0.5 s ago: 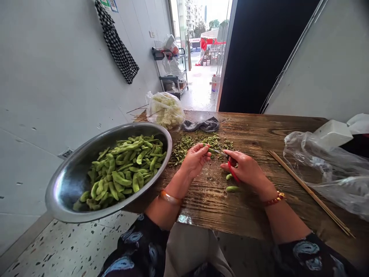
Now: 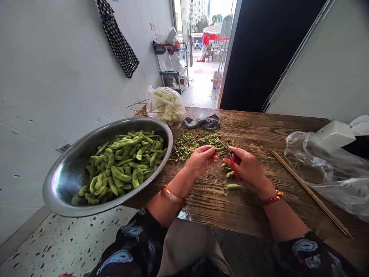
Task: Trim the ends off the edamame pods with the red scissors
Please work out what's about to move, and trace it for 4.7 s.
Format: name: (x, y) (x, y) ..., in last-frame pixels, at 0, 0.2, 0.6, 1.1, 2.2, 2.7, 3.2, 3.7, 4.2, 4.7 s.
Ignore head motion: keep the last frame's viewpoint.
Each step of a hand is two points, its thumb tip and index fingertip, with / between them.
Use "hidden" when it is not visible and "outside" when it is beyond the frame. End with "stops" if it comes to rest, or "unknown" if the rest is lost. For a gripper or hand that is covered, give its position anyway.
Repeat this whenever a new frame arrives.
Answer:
red-handled scissors: (232, 160) (232, 160) (229, 161) (242, 154) (243, 151) (237, 154) (238, 156) (230, 162) (228, 162) (226, 162)
handful of green edamame pods: (216, 151) (214, 151) (207, 154) (214, 153) (218, 155) (216, 154) (217, 152) (217, 153) (216, 156) (213, 155)
left hand: (217, 149)/(216, 150) (216, 148)/(215, 149) (213, 146)/(210, 151) (223, 156)/(221, 158) (221, 155)/(220, 159) (226, 155)/(224, 155) (227, 156)/(222, 156) (227, 156)/(224, 158) (226, 155)/(224, 159) (222, 154)/(221, 156)
right hand: (223, 160)/(226, 148) (223, 161)/(225, 149) (222, 164)/(223, 152) (234, 150)/(235, 142) (233, 149)/(234, 143) (228, 157)/(227, 145) (228, 155)/(227, 145) (220, 164)/(222, 149) (220, 164)/(221, 151) (220, 164)/(219, 155)

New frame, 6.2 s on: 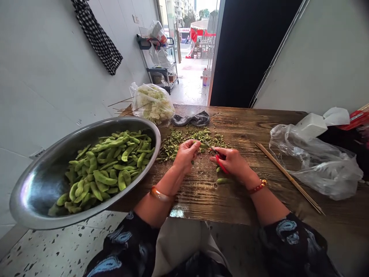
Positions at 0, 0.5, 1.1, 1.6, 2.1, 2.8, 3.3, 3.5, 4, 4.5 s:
red-handled scissors: (218, 158) (234, 146) (231, 148) (222, 155) (220, 159) (221, 156) (220, 156) (220, 156) (219, 156) (234, 144)
handful of green edamame pods: (199, 147) hidden hidden (203, 144) (201, 151) (200, 147) (199, 149) (201, 149) (197, 154) (213, 161)
plump green edamame pod: (223, 181) (223, 181) (219, 170) (205, 142) hidden hidden hidden hidden hidden hidden
left hand: (203, 142)/(200, 146) (218, 155)/(216, 159) (222, 176)/(222, 175) (208, 146)/(205, 147) (212, 150)/(211, 151) (206, 144)/(201, 146) (207, 145)/(203, 146) (208, 146)/(204, 148) (203, 143)/(200, 145) (220, 165)/(217, 165)
right hand: (210, 159)/(210, 152) (225, 142)/(224, 137) (221, 145)/(222, 138) (214, 156)/(215, 146) (210, 160)/(210, 151) (213, 158)/(213, 150) (211, 158)/(212, 146) (211, 158)/(213, 147) (212, 158)/(212, 149) (225, 142)/(225, 136)

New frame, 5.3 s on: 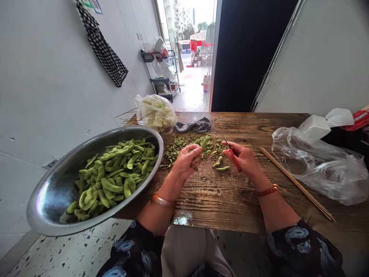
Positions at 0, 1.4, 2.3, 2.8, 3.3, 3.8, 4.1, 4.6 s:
red-handled scissors: (233, 155) (240, 145) (228, 153) (224, 154) (221, 163) stops
handful of green edamame pods: (204, 145) (208, 158) (210, 158) (209, 157) (207, 159) (206, 161) (202, 156) (199, 156)
left hand: (204, 149)/(199, 152) (220, 157)/(215, 159) (217, 158)/(217, 155) (213, 152)/(208, 158) (216, 156)/(213, 158) (214, 157)/(214, 159) (209, 152)/(205, 154) (205, 149)/(202, 151)
right hand: (223, 152)/(222, 144) (230, 145)/(232, 137) (220, 158)/(216, 146) (217, 157)/(214, 149) (213, 166)/(212, 153) (214, 166)/(213, 157) (215, 163)/(215, 155) (214, 162)/(215, 150)

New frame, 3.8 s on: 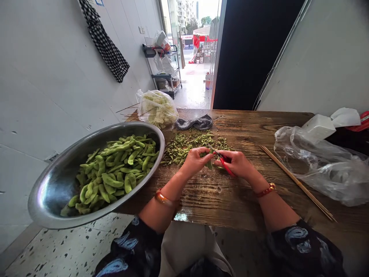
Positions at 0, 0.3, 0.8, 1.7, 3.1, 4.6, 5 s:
handful of green edamame pods: (208, 158) (203, 154) (201, 153) (199, 154) (197, 155) (205, 154) (205, 155)
left hand: (216, 155)/(215, 157) (210, 149)/(206, 151) (206, 146)/(204, 148) (202, 142)/(200, 148) (203, 146)/(200, 148) (212, 151)/(211, 150) (214, 152)/(213, 153)
right hand: (215, 164)/(214, 154) (217, 160)/(216, 152) (215, 159)/(216, 148) (212, 163)/(212, 154) (223, 160)/(214, 147) (213, 162)/(212, 151) (212, 161)/(211, 157)

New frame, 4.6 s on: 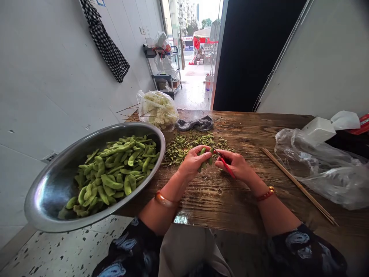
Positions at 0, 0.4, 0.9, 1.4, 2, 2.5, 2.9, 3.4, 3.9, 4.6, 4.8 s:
red-handled scissors: (223, 162) (222, 162) (223, 165) (222, 159) (221, 161) (221, 161) (220, 160) (232, 159) (221, 159) (229, 152) (225, 159)
handful of green edamame pods: (206, 155) (206, 157) (206, 158) (197, 156) (200, 158) (200, 158) (199, 160) (195, 157) (199, 156) (206, 158) (201, 156)
left hand: (213, 153)/(212, 152) (216, 154)/(214, 155) (215, 154)/(213, 156) (205, 146)/(201, 147) (209, 150)/(205, 151) (209, 150)/(206, 152) (208, 149)/(204, 152) (203, 145)/(197, 150) (209, 150)/(207, 153) (217, 156)/(213, 157) (212, 151)/(209, 152)
right hand: (214, 164)/(213, 153) (214, 163)/(211, 159) (213, 165)/(211, 161) (214, 161)/(215, 152) (213, 160)/(215, 150) (213, 160)/(216, 152) (213, 162)/(214, 153) (224, 162)/(224, 153) (219, 163)/(216, 156) (220, 156)/(221, 145) (217, 161)/(217, 152)

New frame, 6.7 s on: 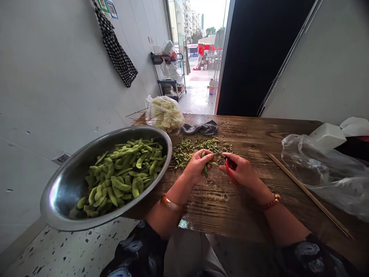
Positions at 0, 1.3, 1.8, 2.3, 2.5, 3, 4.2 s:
red-handled scissors: (227, 165) (224, 158) (222, 159) (218, 161) (223, 157) (221, 152) (203, 149)
handful of green edamame pods: (207, 163) (200, 157) (154, 154) hidden hidden hidden hidden
left hand: (216, 154)/(212, 156) (212, 148)/(205, 149) (164, 158)/(160, 140) (202, 167)/(207, 149) (202, 168)/(201, 154) (233, 158)/(227, 161) (202, 144)/(203, 153)
right hand: (220, 167)/(221, 156) (226, 160)/(225, 148) (223, 164)/(221, 151) (221, 168)/(219, 158) (222, 162)/(221, 149) (222, 164)/(222, 144) (213, 129)/(209, 124)

